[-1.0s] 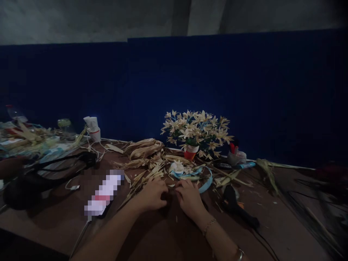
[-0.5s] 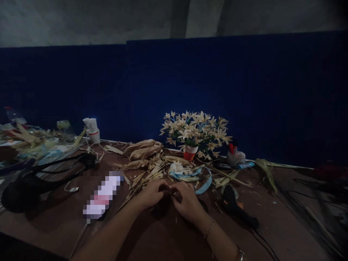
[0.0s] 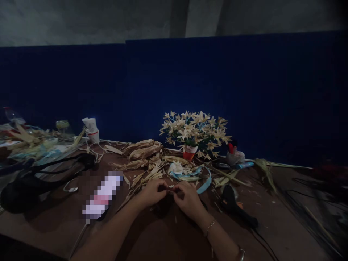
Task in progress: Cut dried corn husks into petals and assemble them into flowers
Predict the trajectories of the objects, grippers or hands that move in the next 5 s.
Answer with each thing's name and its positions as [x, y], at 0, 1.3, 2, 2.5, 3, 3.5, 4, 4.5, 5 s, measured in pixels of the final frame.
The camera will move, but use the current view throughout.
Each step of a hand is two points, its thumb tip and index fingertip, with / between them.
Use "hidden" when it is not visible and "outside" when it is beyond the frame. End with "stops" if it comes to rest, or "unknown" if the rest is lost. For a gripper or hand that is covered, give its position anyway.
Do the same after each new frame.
black-handled scissors: [201, 207] [201, 207] [201, 207] [201, 207] [201, 207] [201, 207] [193, 199] [177, 195] [176, 192]
small corn husk petal: [170, 188] [171, 187] [171, 186] [172, 184] [171, 184] [165, 180] [161, 174] [162, 176] [164, 177]
left hand: [165, 191]/[169, 191] [170, 189]/[169, 194] [171, 189]/[169, 193] [170, 185]/[171, 184] [169, 184]/[170, 186] [167, 181]/[166, 182] [164, 176]/[163, 174] [162, 176]/[158, 169] [164, 178]/[160, 170]
right hand: [176, 193]/[174, 192] [176, 190]/[176, 194] [175, 189]/[174, 191] [178, 183]/[175, 186] [177, 185]/[174, 184] [193, 193]/[191, 191] [200, 204]/[193, 190] [171, 196]/[171, 185] [170, 198]/[170, 191]

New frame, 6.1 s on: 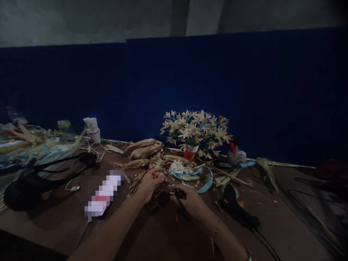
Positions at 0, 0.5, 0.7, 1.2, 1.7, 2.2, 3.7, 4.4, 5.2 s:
black-handled scissors: [178, 194] [184, 191] [189, 190] [191, 199] hidden hidden hidden hidden hidden
small corn husk petal: [165, 178] [166, 180] [167, 181] [170, 182] [174, 185] [173, 184] hidden hidden hidden
left hand: [165, 179]/[163, 170] [165, 177]/[164, 175] [167, 179]/[166, 180] [171, 182]/[169, 182] [171, 189]/[175, 187] [171, 187]/[172, 189] unknown
right hand: [173, 197]/[170, 192] [181, 192]/[181, 185] [191, 194]/[190, 188] [191, 198]/[187, 186] [178, 188]/[176, 191] [178, 186]/[178, 190] [174, 195]/[170, 194] [177, 186]/[175, 189] [177, 185]/[176, 189]

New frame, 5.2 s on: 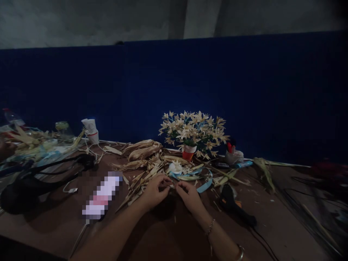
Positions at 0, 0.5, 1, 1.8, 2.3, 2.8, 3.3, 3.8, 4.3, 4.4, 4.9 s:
left hand: [169, 188]/[172, 183] [170, 187]/[171, 188] [168, 189]/[169, 193] [169, 188]/[170, 190] [172, 186]/[172, 190] [170, 187]/[172, 189] [170, 188]/[170, 191] [166, 182]/[167, 186] [157, 181]/[158, 183] [155, 189]/[154, 190] [158, 196]/[160, 197]
right hand: [176, 185]/[175, 189] [175, 188]/[173, 187] [176, 190]/[174, 193] [177, 188]/[174, 186] [177, 184]/[175, 188] [177, 187]/[175, 188] [177, 189]/[175, 191] [184, 181]/[182, 180] [178, 186]/[176, 189] [176, 190]/[174, 193] [177, 190]/[171, 185]

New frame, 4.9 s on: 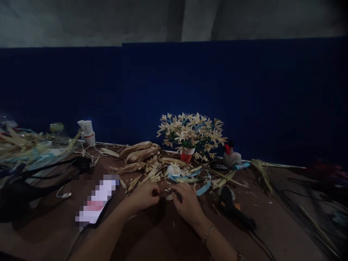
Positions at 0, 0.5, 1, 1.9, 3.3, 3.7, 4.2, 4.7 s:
small corn husk petal: [169, 197] [167, 192] [170, 191] [169, 189] [171, 187] hidden hidden hidden
left hand: [155, 200]/[158, 201] [165, 196]/[167, 194] [168, 192]/[169, 192] [167, 192]/[168, 194] [165, 187]/[166, 190] [164, 198]/[166, 199] [165, 193]/[169, 195] [167, 189]/[171, 190]
right hand: [175, 194]/[169, 189] [174, 193]/[171, 193] [173, 191]/[173, 189] [176, 191]/[175, 195] [181, 187]/[179, 189] [192, 177]/[190, 179] [193, 182]/[188, 182] [195, 186]/[190, 184]

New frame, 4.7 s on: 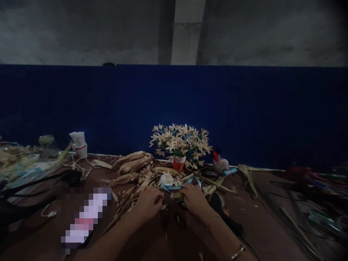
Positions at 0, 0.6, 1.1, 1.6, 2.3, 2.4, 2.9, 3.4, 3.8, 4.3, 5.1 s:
long thin corn husk strip: hidden hidden hidden hidden [147, 161] [159, 169] [160, 187] [162, 192] [162, 195] [162, 198] [158, 193]
left hand: [160, 198]/[164, 199] [174, 201]/[178, 201] [159, 171]/[160, 172] [156, 167]/[157, 167] [151, 163]/[152, 164] [156, 169]/[156, 171] [160, 185]/[159, 187] unknown
right hand: [187, 194]/[182, 193] [184, 179]/[183, 181] [186, 181]/[183, 180] [183, 186]/[177, 183] [177, 182]/[174, 181] [173, 180]/[171, 180] [160, 187]/[163, 192] [160, 185]/[164, 187] [162, 186]/[165, 190] [161, 190]/[165, 193] [182, 185]/[185, 190]

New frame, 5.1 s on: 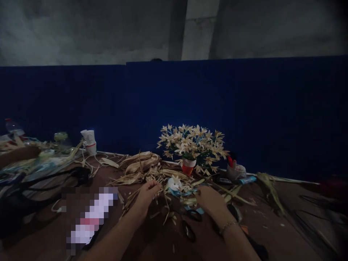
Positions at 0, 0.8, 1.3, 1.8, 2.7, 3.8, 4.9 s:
long thin corn husk strip: [165, 199] [165, 194] [165, 195] [169, 193] [168, 192] [166, 194] [168, 197]
left hand: [162, 185]/[161, 188] [165, 190]/[164, 193] [168, 204]/[166, 205] [168, 196]/[170, 196] [165, 193]/[167, 190] [168, 198]/[165, 197] [169, 195]/[167, 199]
right hand: [192, 192]/[196, 198] [167, 198]/[170, 202] [170, 197]/[169, 200] unknown

